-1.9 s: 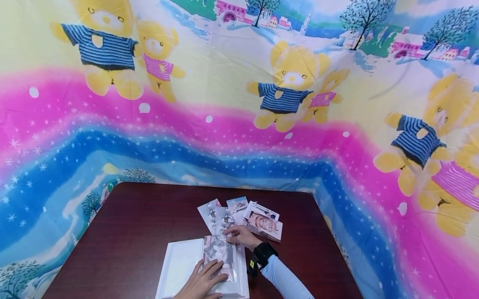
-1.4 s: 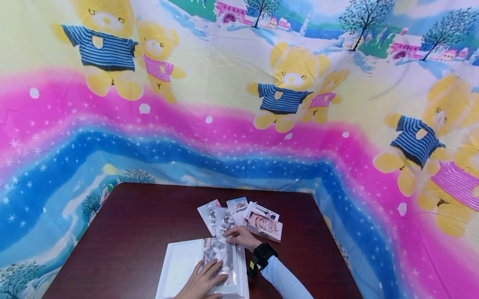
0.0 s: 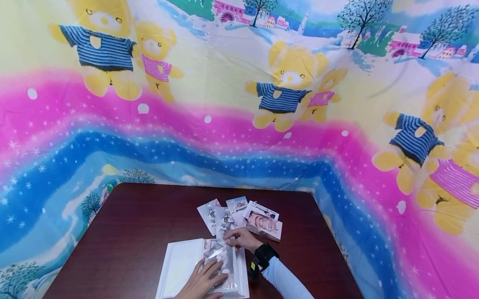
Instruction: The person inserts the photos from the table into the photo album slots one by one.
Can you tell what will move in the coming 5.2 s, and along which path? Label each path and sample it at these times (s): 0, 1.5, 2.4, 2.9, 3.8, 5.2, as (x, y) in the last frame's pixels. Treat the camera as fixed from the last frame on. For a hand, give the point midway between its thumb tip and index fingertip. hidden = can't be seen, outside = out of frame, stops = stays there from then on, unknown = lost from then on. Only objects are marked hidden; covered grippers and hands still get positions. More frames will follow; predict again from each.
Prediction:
left hand: (226, 286) (190, 241) (174, 256) (173, 261) (174, 264) (220, 228)
right hand: (226, 241) (196, 259) (199, 271) (199, 277) (198, 279) (218, 273)

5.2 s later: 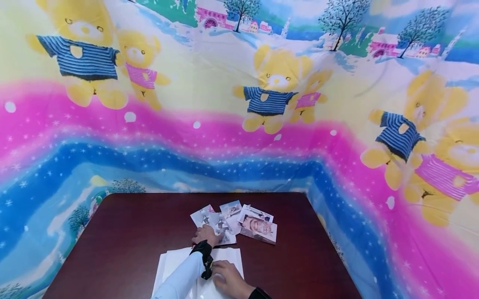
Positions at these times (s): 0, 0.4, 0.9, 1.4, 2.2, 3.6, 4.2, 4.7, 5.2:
gray photo with pink corner: (222, 228) (222, 228) (221, 227) (213, 225) (202, 227) (206, 257) (221, 224) stops
left hand: (214, 234) (214, 236) (211, 233) (205, 227) (191, 233) (195, 251) (213, 268) stops
right hand: (212, 280) (215, 278) (215, 277) (215, 276) (215, 268) (219, 255) (232, 224) (227, 225) (227, 224)

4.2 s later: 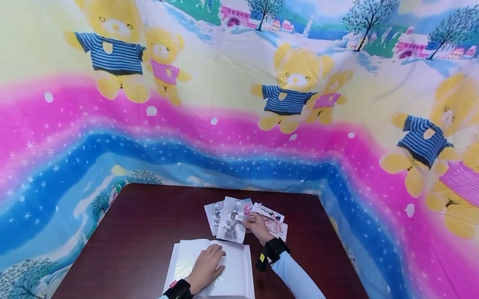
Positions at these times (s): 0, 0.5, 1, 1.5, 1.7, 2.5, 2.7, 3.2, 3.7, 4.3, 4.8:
gray photo with pink corner: (234, 220) (229, 218) (231, 217) (231, 225) (231, 225) (228, 228) (227, 228) (226, 233) (226, 240) (225, 247) (225, 251)
left hand: (224, 262) (226, 263) (226, 263) (226, 263) (226, 263) (225, 263) (225, 265) (225, 286) stops
right hand: (244, 221) (238, 221) (239, 221) (242, 225) (244, 222) (237, 217) (237, 216) (236, 218) (234, 226) (233, 232) (233, 237)

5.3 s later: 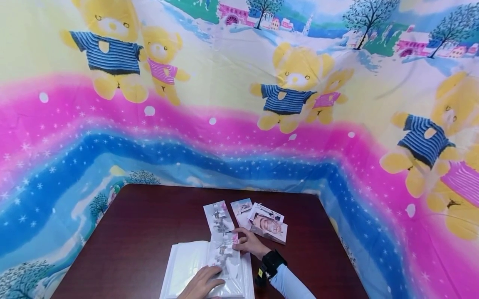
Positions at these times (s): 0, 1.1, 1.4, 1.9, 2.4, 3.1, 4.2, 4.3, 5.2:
gray photo with pink corner: (225, 255) (224, 262) (224, 265) (223, 268) (224, 263) hidden hidden hidden hidden
left hand: (223, 290) (223, 290) (223, 290) (223, 291) (225, 270) (194, 243) (179, 259) (179, 260) (202, 263)
right hand: (233, 240) (228, 244) (228, 246) (229, 248) (229, 242) (205, 263) (200, 278) (201, 278) (212, 255)

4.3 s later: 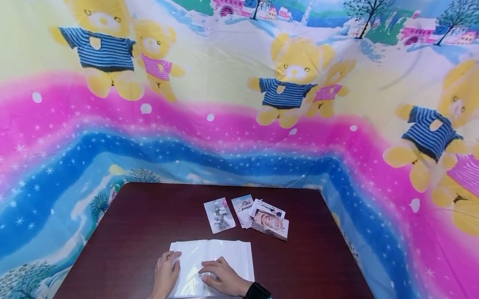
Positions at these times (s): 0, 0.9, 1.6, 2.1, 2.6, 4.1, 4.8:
pale photo with pink corner: (219, 215) (219, 215) (219, 215) (218, 216) (219, 215) (227, 228) (226, 244)
left hand: (179, 258) (202, 261) (215, 273) (215, 272) (215, 273) (214, 249) (214, 250)
right hand: (201, 277) (212, 253) (230, 222) (229, 224) (229, 227) (244, 233) (236, 251)

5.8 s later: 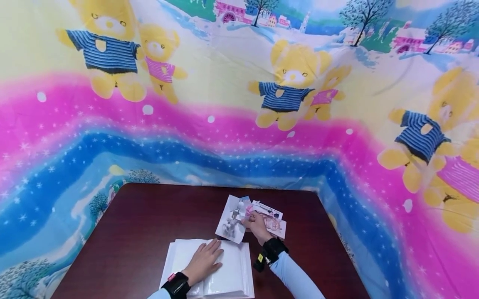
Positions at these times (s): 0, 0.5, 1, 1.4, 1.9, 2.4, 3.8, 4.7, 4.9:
pale photo with pink corner: (234, 219) (231, 216) (229, 221) (228, 224) (225, 227) (224, 228) (222, 246) (222, 258) (222, 261)
left hand: (222, 259) (223, 260) (222, 260) (222, 261) (222, 260) (224, 277) (226, 284) stops
right hand: (244, 221) (239, 216) (237, 220) (240, 218) (232, 216) (232, 215) (229, 232) (230, 241) (230, 242)

